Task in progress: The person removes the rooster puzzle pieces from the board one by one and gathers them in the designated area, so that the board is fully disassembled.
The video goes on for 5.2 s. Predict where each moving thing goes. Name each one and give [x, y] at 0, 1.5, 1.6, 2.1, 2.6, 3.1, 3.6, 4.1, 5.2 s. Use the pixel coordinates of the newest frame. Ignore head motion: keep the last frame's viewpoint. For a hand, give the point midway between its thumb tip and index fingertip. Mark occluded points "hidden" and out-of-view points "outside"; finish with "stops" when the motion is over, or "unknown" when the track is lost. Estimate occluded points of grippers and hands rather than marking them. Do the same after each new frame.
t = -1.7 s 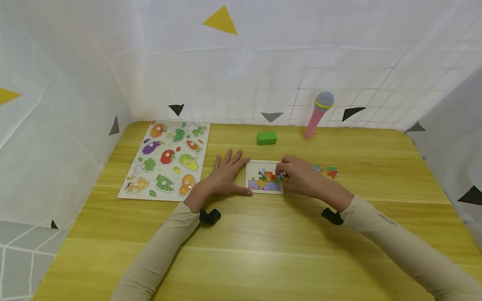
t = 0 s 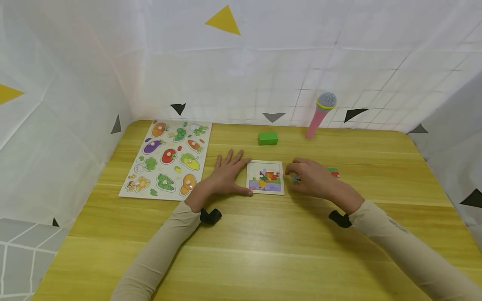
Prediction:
green, red and blue puzzle piece: [264, 176] [264, 175] [264, 175] [265, 175] [265, 174] [273, 176] [289, 177] [301, 178] [318, 182]
right hand: [293, 181] [266, 177] [266, 177] [267, 178] [267, 177] [274, 180] [290, 181] [303, 183] [321, 187]

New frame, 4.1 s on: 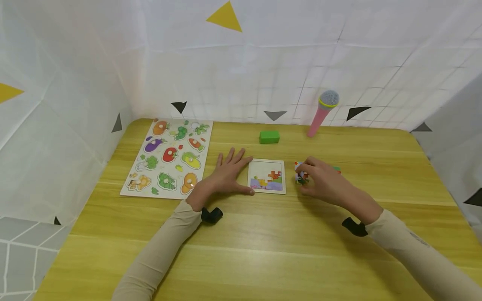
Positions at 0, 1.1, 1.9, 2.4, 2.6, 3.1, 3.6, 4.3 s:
green, red and blue puzzle piece: [303, 177] [319, 181] [318, 181] hidden hidden hidden hidden hidden
right hand: [304, 182] [323, 186] [320, 185] [306, 181] [300, 180] [291, 179] [282, 179] [276, 178]

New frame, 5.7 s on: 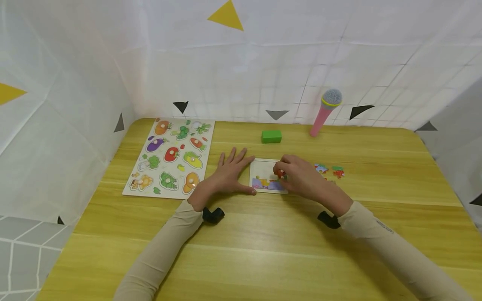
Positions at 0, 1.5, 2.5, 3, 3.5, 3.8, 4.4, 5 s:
orange and red puzzle piece: [282, 175] [313, 181] [337, 182] stops
right hand: [282, 178] [314, 185] [338, 188] [341, 189] [342, 189] [341, 189] [332, 185] [312, 182]

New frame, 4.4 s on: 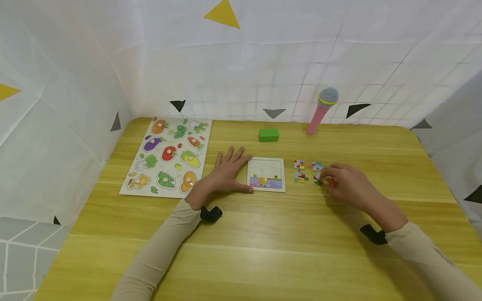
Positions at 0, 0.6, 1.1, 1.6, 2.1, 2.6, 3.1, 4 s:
right hand: [329, 183] [309, 180] [290, 177] [274, 178] [261, 179] [259, 179] [257, 183] [256, 182]

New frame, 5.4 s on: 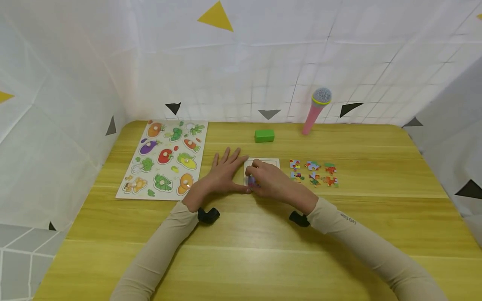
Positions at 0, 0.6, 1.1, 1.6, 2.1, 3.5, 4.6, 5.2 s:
purple and pink corner puzzle piece: [251, 181] [260, 183] [274, 187] [287, 191] [296, 192] [296, 193] hidden hidden
right hand: [253, 182] [261, 185] [274, 189] [290, 194] [298, 195] [293, 191] [270, 182] [264, 185]

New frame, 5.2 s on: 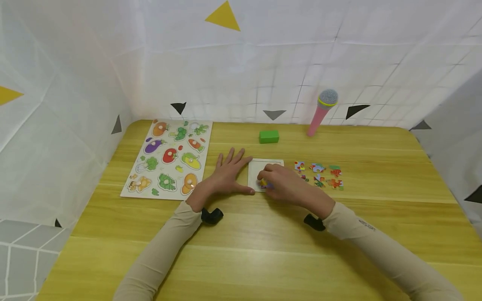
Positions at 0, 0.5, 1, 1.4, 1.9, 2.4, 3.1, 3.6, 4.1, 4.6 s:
purple and yellow puzzle piece: [265, 183] [265, 183] [265, 183] [265, 184] [265, 182] [265, 182] [269, 183] [278, 187] [287, 188] [295, 190]
right hand: [268, 186] [267, 187] [267, 188] [267, 188] [268, 187] [268, 186] [271, 187] [279, 190] [288, 192] [296, 194]

